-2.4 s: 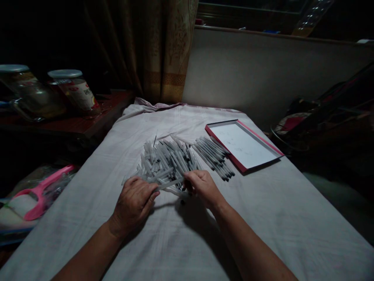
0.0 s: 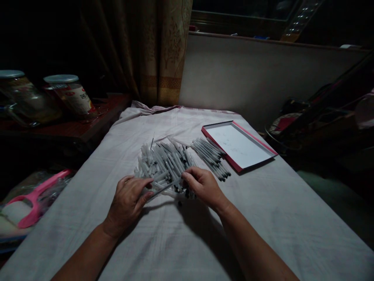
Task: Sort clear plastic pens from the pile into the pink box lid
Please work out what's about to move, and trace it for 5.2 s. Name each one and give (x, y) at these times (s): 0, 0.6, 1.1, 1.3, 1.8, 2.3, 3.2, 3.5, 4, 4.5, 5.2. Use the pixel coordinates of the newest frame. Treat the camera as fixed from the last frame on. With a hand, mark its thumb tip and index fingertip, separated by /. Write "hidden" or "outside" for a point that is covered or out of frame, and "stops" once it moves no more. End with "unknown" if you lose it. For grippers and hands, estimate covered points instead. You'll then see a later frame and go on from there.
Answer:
clear plastic pen: (164, 187) (165, 182) (166, 182) (166, 183) (166, 183) (159, 182) (165, 183) (149, 180) (151, 179) (166, 183) (166, 185)
left hand: (150, 192)/(153, 180) (149, 191)/(151, 188) (149, 191)/(150, 187) (150, 191)/(151, 189) (150, 191)/(151, 189) (145, 189)/(147, 189) (145, 191)/(149, 187) (138, 185)/(140, 181) (140, 184)/(140, 180) (149, 191)/(151, 188) (152, 193)/(152, 190)
right hand: (183, 174)/(183, 183) (183, 175)/(180, 174) (185, 176)/(183, 176) (184, 178)/(183, 175) (184, 175)/(183, 175) (190, 172)/(189, 170) (184, 179)/(182, 183) (194, 168)/(194, 172) (187, 171)/(184, 172) (177, 172)/(183, 191) (176, 175)/(183, 191)

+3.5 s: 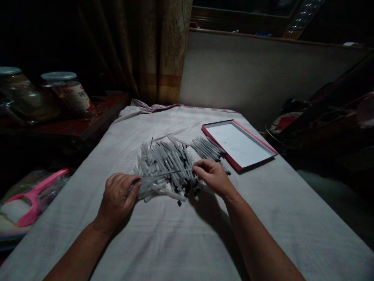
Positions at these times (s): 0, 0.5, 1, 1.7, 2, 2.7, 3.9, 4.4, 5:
clear plastic pen: (149, 179) (150, 178) (166, 182) (165, 184) (188, 158) hidden hidden hidden hidden
left hand: (138, 184)/(140, 180) (139, 183)/(140, 178) (148, 190)/(151, 187) (152, 192)/(151, 189) (132, 180)/(135, 192) (140, 178)/(143, 166) (144, 181)/(138, 188) (143, 186)/(133, 201) (162, 193)/(165, 177)
right hand: (193, 167)/(194, 171) (186, 170)/(184, 171) (177, 171)/(183, 190) (175, 174)/(183, 190) (198, 160)/(197, 168) (199, 160)/(196, 156) (218, 166)/(214, 166) (219, 178)/(219, 178) (219, 177)/(220, 180)

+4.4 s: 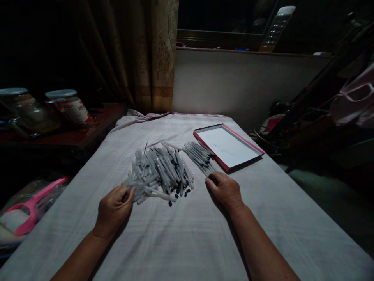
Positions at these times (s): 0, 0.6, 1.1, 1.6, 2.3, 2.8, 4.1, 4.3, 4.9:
clear plastic pen: (199, 166) (199, 169) (176, 189) (174, 188) (175, 190) (174, 192) (155, 178) (160, 178) (176, 193)
left hand: (135, 188)/(126, 203) (153, 194)/(155, 179) (161, 192)/(164, 178) (159, 193)/(160, 191) (160, 195)/(161, 194) (158, 194)/(158, 200) (145, 184)/(145, 181) (148, 186)/(149, 182) (161, 198)/(165, 193)
right hand: (208, 178)/(209, 179) (209, 177)/(210, 180) (193, 187)/(193, 194) (190, 187)/(188, 186) (190, 189)/(189, 186) (192, 189)/(190, 188) (201, 178)/(202, 179) (195, 186)/(191, 187) (188, 187)/(191, 201)

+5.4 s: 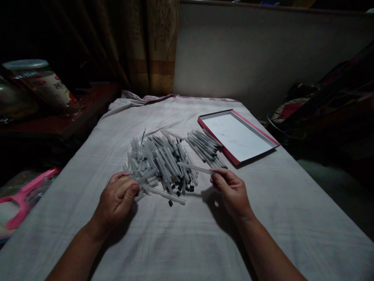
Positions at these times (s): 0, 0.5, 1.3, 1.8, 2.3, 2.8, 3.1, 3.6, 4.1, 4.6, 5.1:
clear plastic pen: (197, 169) (187, 168) hidden hidden hidden hidden hidden hidden hidden hidden hidden
clear plastic pen: hidden hidden hidden (200, 152) (168, 182) (172, 188) (172, 187) (172, 187) (173, 188) (169, 187) (170, 186)
left hand: (138, 187)/(140, 197) (142, 177)/(140, 162) (141, 178)/(143, 166) (142, 180)/(145, 167) (145, 184)/(147, 169) (149, 191)/(151, 188) (149, 192)/(151, 191) (151, 192)/(151, 190) (151, 193)/(152, 191) (147, 191)/(147, 196) (145, 192)/(146, 194)
right hand: (209, 177)/(205, 174) (189, 173)/(187, 168) (203, 163)/(206, 163) (208, 163)/(207, 165) (190, 189)/(190, 197) (193, 184)/(195, 193) (194, 185)/(192, 185) (194, 186)/(195, 185) (194, 185)/(194, 183) (197, 184)/(197, 184) (195, 184)/(190, 183)

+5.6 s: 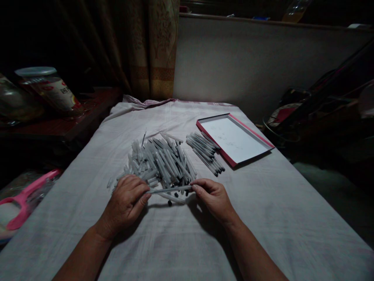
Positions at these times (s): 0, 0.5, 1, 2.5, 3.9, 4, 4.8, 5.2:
clear plastic pen: (170, 190) (138, 175) (149, 173) (174, 185) hidden hidden hidden hidden
clear plastic pen: hidden hidden hidden hidden (205, 163) (205, 163) (171, 183) (170, 190)
left hand: (148, 193)/(149, 195) (128, 177)/(127, 177) (134, 181)/(134, 179) (124, 180)/(117, 199) (137, 179)/(140, 169) (136, 180)/(140, 169) (146, 188)/(149, 177) (149, 194)/(148, 197)
right hand: (192, 186)/(191, 187) (197, 179)/(195, 178) (190, 185)/(184, 183) (190, 190)/(187, 189) (214, 175)/(216, 175) (215, 175)/(216, 176) (193, 187)/(195, 191) (194, 183)/(195, 187)

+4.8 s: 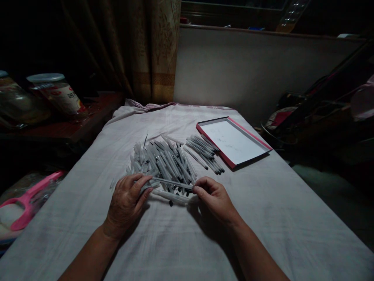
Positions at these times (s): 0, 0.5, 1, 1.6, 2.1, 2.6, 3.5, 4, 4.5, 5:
clear plastic pen: (172, 183) (172, 190) (168, 193) (165, 199) (166, 199) (165, 199) (166, 199) (165, 198) (163, 183) (165, 192)
left hand: (149, 188)/(151, 177) (152, 194)/(150, 197) (143, 202)/(144, 203) (141, 207)/(143, 208) (142, 206)/(144, 207) (142, 206)/(144, 208) (142, 207)/(145, 208) (142, 204)/(145, 206) (137, 186)/(139, 193) (139, 193)/(142, 195)
right hand: (193, 187)/(195, 191) (194, 183)/(195, 188) (189, 186)/(191, 196) (185, 194)/(184, 192) (187, 190)/(188, 195) (185, 197)/(188, 193) (188, 191)/(190, 192) (186, 193)/(188, 194) (192, 195)/(188, 193) (191, 189)/(190, 194)

